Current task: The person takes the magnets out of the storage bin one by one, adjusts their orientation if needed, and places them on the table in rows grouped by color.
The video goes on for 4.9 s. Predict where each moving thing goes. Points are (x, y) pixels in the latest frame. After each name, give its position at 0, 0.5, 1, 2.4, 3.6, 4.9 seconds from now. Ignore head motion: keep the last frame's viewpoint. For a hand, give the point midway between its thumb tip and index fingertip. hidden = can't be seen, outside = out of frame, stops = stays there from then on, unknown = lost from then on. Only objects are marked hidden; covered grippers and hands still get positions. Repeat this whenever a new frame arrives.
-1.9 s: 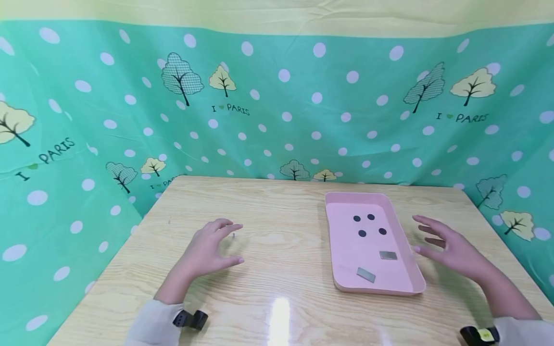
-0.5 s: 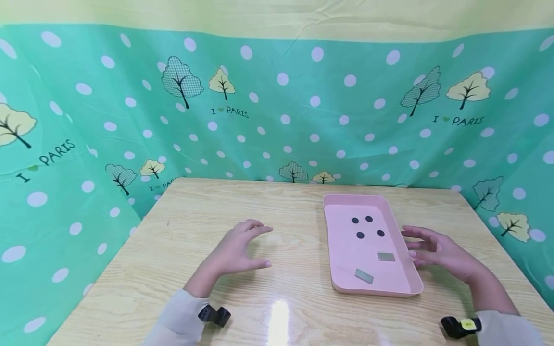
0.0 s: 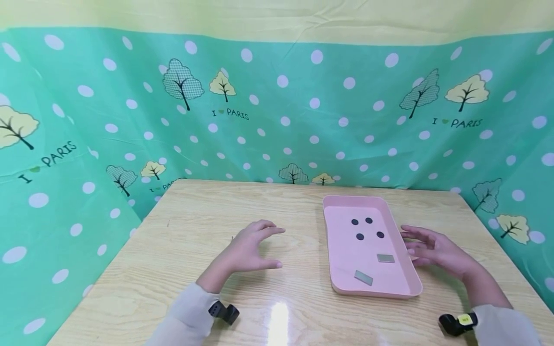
left hand: (280, 249) (291, 251) (302, 251) (332, 256) (357, 264) (365, 275)

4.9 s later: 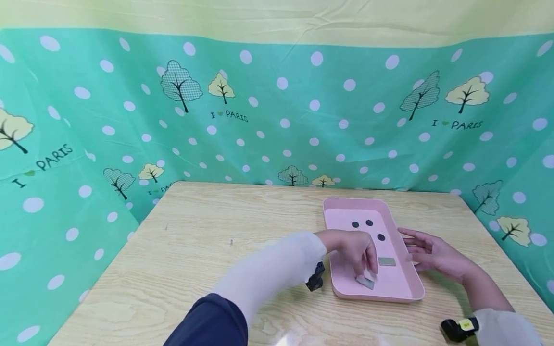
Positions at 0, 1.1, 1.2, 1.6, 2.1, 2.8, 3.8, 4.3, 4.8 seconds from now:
silver rectangular magnet: (365, 282) (369, 282) (369, 282) (368, 283) (372, 285) (375, 276) (368, 259) (354, 250) (334, 239)
left hand: (366, 278) (360, 282) (362, 282) (359, 282) (365, 283) (372, 276) (362, 259) (348, 249) (327, 239)

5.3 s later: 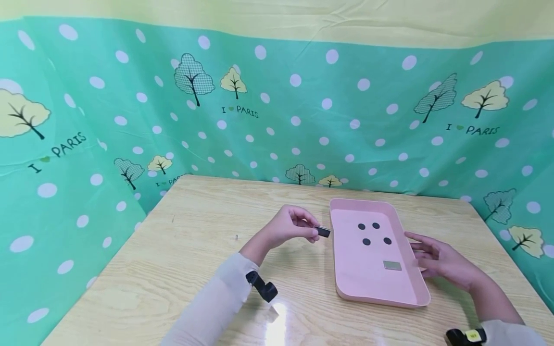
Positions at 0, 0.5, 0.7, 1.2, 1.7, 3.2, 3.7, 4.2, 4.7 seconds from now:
silver rectangular magnet: (322, 232) (310, 227) (308, 227) (309, 226) (309, 226) (311, 222) stops
left hand: (315, 232) (304, 228) (303, 228) (304, 226) (306, 227) (305, 223) (307, 221) (312, 219) (322, 221)

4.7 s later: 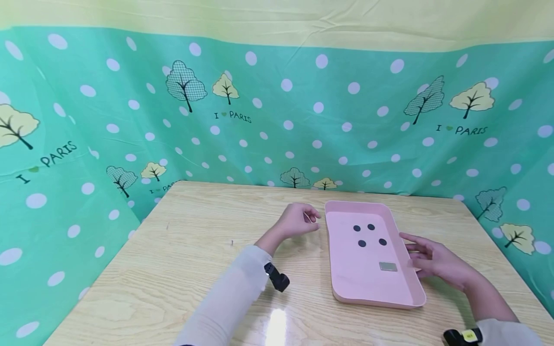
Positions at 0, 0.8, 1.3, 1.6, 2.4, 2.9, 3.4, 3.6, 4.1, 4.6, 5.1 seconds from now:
left hand: (316, 224) (337, 229) (356, 238) (367, 245) (389, 251) (389, 262) (387, 269) (385, 268) (385, 268) (385, 274) (385, 276)

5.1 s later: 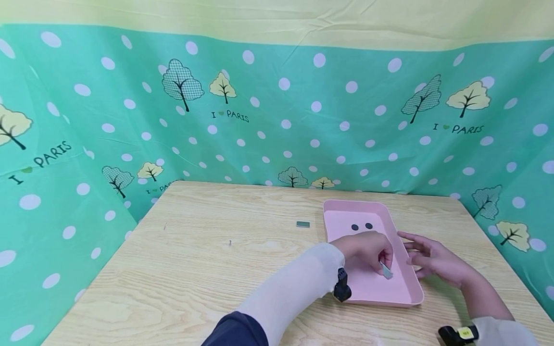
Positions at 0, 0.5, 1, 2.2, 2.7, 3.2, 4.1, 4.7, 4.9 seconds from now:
silver rectangular magnet: (385, 270) (390, 270) (390, 258) (362, 244) (346, 240) (327, 239) (292, 232) (277, 226) (275, 225)
left hand: (383, 274) (386, 271) (387, 259) (358, 245) (341, 240) (323, 240) (287, 232) (272, 225) (270, 224)

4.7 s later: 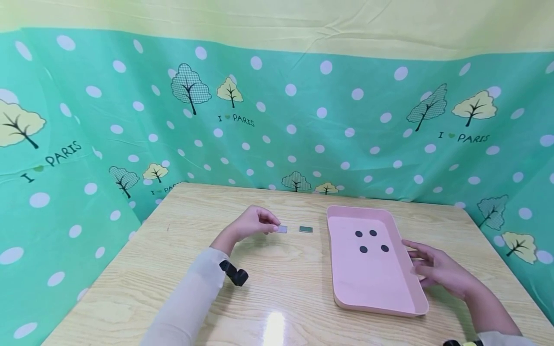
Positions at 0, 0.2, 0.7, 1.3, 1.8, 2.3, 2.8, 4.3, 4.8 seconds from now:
left hand: (275, 228) (273, 228) (269, 228) (267, 228) (266, 229) (266, 227) (268, 223) (298, 229) (312, 233)

